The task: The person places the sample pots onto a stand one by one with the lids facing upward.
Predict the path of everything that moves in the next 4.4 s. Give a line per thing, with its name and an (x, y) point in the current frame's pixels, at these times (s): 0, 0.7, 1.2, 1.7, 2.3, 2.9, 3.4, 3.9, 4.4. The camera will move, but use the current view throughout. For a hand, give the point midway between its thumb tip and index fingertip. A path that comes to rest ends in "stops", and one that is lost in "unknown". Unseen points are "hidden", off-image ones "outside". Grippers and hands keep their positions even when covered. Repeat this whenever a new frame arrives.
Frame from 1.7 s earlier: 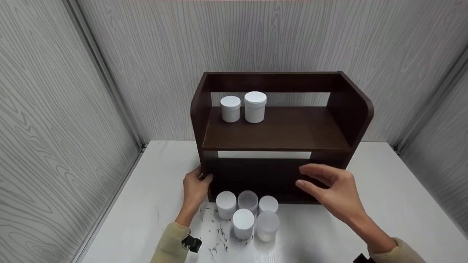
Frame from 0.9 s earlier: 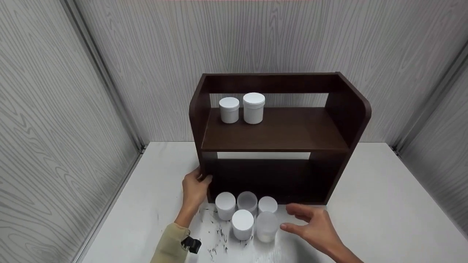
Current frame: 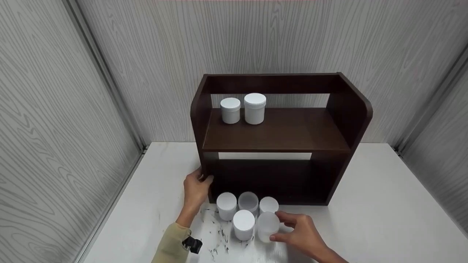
translucent plastic sample pot: (268, 226) (268, 227) (271, 228) (274, 229) (274, 229) (274, 229) (277, 229) (281, 224) (283, 217)
right hand: (268, 221) (266, 220) (268, 222) (271, 223) (272, 222) (272, 222) (275, 222) (278, 217) (280, 210)

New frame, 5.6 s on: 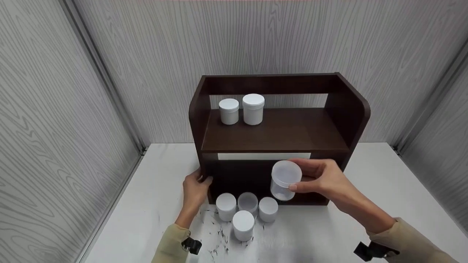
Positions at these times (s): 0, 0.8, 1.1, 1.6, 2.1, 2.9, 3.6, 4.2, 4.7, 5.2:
translucent plastic sample pot: (285, 180) (284, 146) (284, 134) (284, 120) (282, 112) (281, 109) stops
right hand: (283, 172) (282, 137) (282, 126) (280, 110) (279, 101) stops

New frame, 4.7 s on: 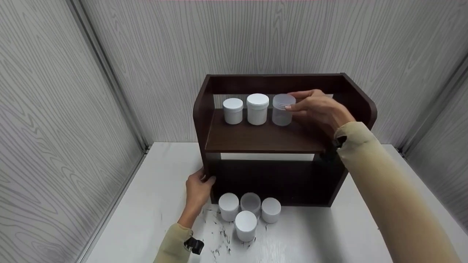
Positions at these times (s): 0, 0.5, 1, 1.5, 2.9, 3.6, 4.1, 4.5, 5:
right hand: (283, 100) (284, 99) (293, 88) (295, 117) (292, 207) (285, 207) (279, 205) (276, 203) (271, 202)

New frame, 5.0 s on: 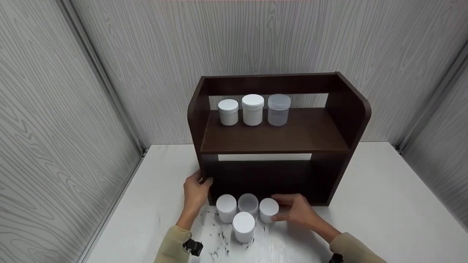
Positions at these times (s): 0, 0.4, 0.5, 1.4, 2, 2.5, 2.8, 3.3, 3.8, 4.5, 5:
small white sample pot: (269, 210) (269, 211) (269, 210) (270, 211) (274, 212) (277, 213) (279, 212) (280, 208) (283, 203) (284, 191) (285, 179)
right hand: (268, 203) (267, 204) (267, 204) (267, 206) (271, 207) (275, 206) (276, 205) (277, 202) (280, 196) (281, 185) (284, 172)

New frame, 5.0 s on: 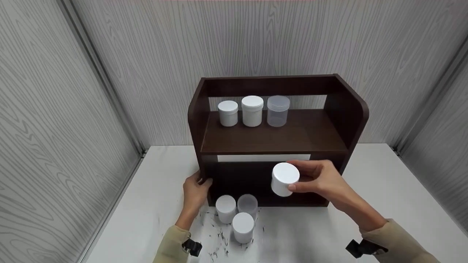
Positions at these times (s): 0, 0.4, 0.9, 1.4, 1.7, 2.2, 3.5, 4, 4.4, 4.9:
small white sample pot: (284, 179) (288, 169) (295, 148) (299, 133) (300, 126) (303, 119) (302, 114) stops
right hand: (283, 173) (286, 161) (293, 140) (297, 124) (299, 117) (301, 109) (299, 104) (301, 103) (301, 103) (305, 106)

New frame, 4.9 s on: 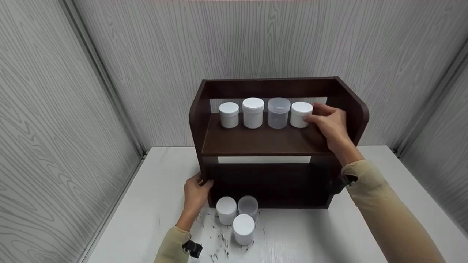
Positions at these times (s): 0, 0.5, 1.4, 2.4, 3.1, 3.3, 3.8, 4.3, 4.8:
right hand: (306, 108) (307, 118) (309, 187) (283, 229) (269, 218) (265, 213) (256, 203) (250, 202) (248, 201)

